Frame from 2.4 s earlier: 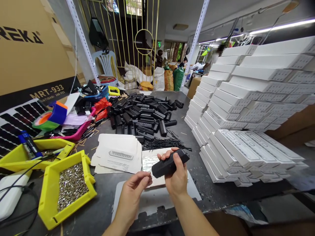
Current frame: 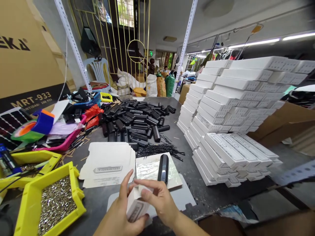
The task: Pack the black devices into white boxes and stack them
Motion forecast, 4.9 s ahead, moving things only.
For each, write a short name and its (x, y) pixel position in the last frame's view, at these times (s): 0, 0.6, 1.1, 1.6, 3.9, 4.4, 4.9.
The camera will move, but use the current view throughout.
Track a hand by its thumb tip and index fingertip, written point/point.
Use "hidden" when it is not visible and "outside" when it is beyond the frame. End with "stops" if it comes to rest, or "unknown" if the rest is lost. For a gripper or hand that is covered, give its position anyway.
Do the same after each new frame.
black oblong device: (163, 168) (161, 175) (130, 194) (137, 185) hidden hidden hidden
black oblong device: hidden hidden hidden hidden (154, 136) (159, 171) (157, 170)
white printed box: (137, 205) (112, 182) (130, 195) (136, 186) (259, 143) stops
left hand: (142, 209)/(130, 169) (113, 178)/(114, 170) (137, 198)/(127, 179) (138, 197)/(132, 170) (109, 192)/(110, 187) (142, 187)/(135, 186) (112, 181)/(117, 163)
right hand: (139, 199)/(130, 187) (161, 175)/(166, 162) (159, 136)/(158, 135) (154, 170)/(145, 177) (157, 136)/(155, 134) (162, 160)/(161, 163) (154, 171)/(155, 170)

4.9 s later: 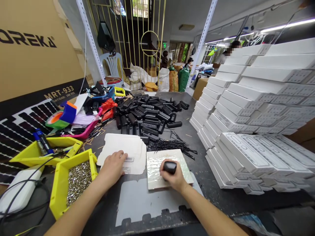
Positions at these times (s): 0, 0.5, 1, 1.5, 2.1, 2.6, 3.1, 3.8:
black oblong device: (169, 168) (171, 167) (173, 167) (173, 167) (173, 167) (172, 167) (180, 161) (140, 177)
white printed box: (122, 151) (122, 155) (136, 196) (142, 191) (143, 193) (136, 192) (145, 169) (140, 178)
left hand: (125, 172)/(130, 156) (124, 169)/(127, 160) (145, 210)/(141, 175) (139, 200)/(138, 174) (152, 193)/(138, 160) (127, 171)/(127, 160) (132, 174)/(130, 169) (141, 187)/(135, 166)
right hand: (165, 168)/(167, 168) (170, 163)/(170, 153) (146, 195)/(146, 192) (160, 169)/(152, 164) (148, 186)/(140, 174) (177, 180)/(166, 172) (175, 158)/(188, 148) (169, 131)/(168, 131)

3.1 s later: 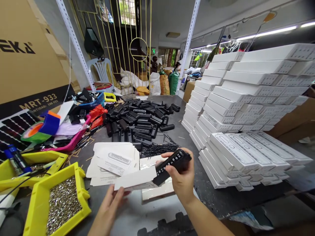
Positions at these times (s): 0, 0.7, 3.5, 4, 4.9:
black oblong device: (171, 167) (131, 187) hidden hidden hidden
black oblong device: hidden hidden (154, 144) (167, 175) (186, 165)
white printed box: (135, 179) (130, 190) (264, 149) stops
left hand: (123, 185)/(121, 179) (134, 198)/(126, 175) unknown
right hand: (166, 164)/(179, 151) (161, 134)/(160, 134) (158, 150)/(159, 143) (177, 161)/(176, 162) (176, 161)/(176, 163)

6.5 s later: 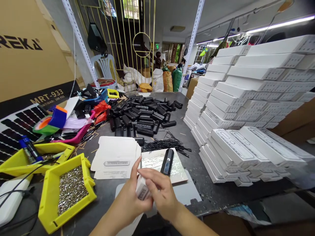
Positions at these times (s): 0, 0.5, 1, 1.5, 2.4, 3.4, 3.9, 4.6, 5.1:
black oblong device: (167, 163) (167, 163) (168, 164) (168, 157) (140, 170) hidden hidden hidden hidden
black oblong device: hidden hidden hidden hidden hidden hidden hidden (164, 158) (162, 166)
white printed box: (142, 190) (144, 191) (131, 199) (144, 170) (140, 176) (141, 190) (223, 136) (242, 140) (242, 140)
left hand: (151, 195)/(141, 159) (150, 198)/(145, 162) (134, 181)/(128, 162) (136, 178)/(132, 171) (143, 185)/(137, 164) (145, 178)/(132, 160) unknown
right hand: (147, 184)/(141, 172) (149, 190)/(145, 176) (173, 171)/(160, 165) (154, 170)/(162, 154) (147, 171)/(146, 168) (139, 209)/(148, 167) (209, 136)/(211, 124) (168, 145)/(167, 143) (170, 152)/(170, 154)

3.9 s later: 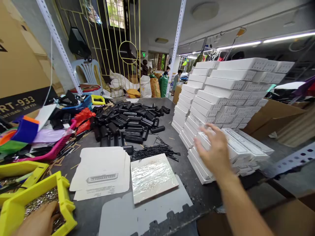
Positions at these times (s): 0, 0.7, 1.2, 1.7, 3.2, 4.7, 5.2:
black oblong device: hidden (154, 167) (152, 175) (158, 169) (158, 172) (137, 176) (123, 189)
white printed box: (206, 139) (221, 141) stops
white printed box: (100, 168) (100, 168) (100, 168) (102, 169) (121, 220) (122, 197) (122, 192)
right hand: (194, 140)/(195, 129) (157, 152)/(156, 151) (159, 159)/(159, 162) (155, 159)/(160, 152) (131, 197)/(124, 184) (134, 175)/(135, 158) (150, 140)/(148, 136)

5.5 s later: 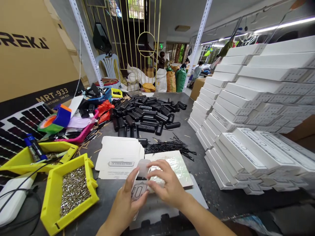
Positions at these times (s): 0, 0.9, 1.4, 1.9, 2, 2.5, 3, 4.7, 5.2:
black oblong device: hidden hidden hidden (164, 134) (162, 139) (168, 169) (169, 170) (180, 168) (180, 168)
white printed box: (141, 182) (210, 148) (254, 145) (254, 145) (254, 145) (254, 145) (254, 145) hidden hidden
white printed box: (120, 155) (120, 155) (120, 155) (120, 155) (120, 155) (120, 155) (120, 155) (155, 187) (149, 199)
right hand: (148, 182)/(147, 177) (208, 167)/(213, 142) (187, 136)/(183, 127) (167, 140)/(168, 138) (168, 142)/(168, 139) (174, 155)/(174, 155) (172, 158)/(173, 158) (157, 213)/(147, 182) (148, 212)/(142, 184)

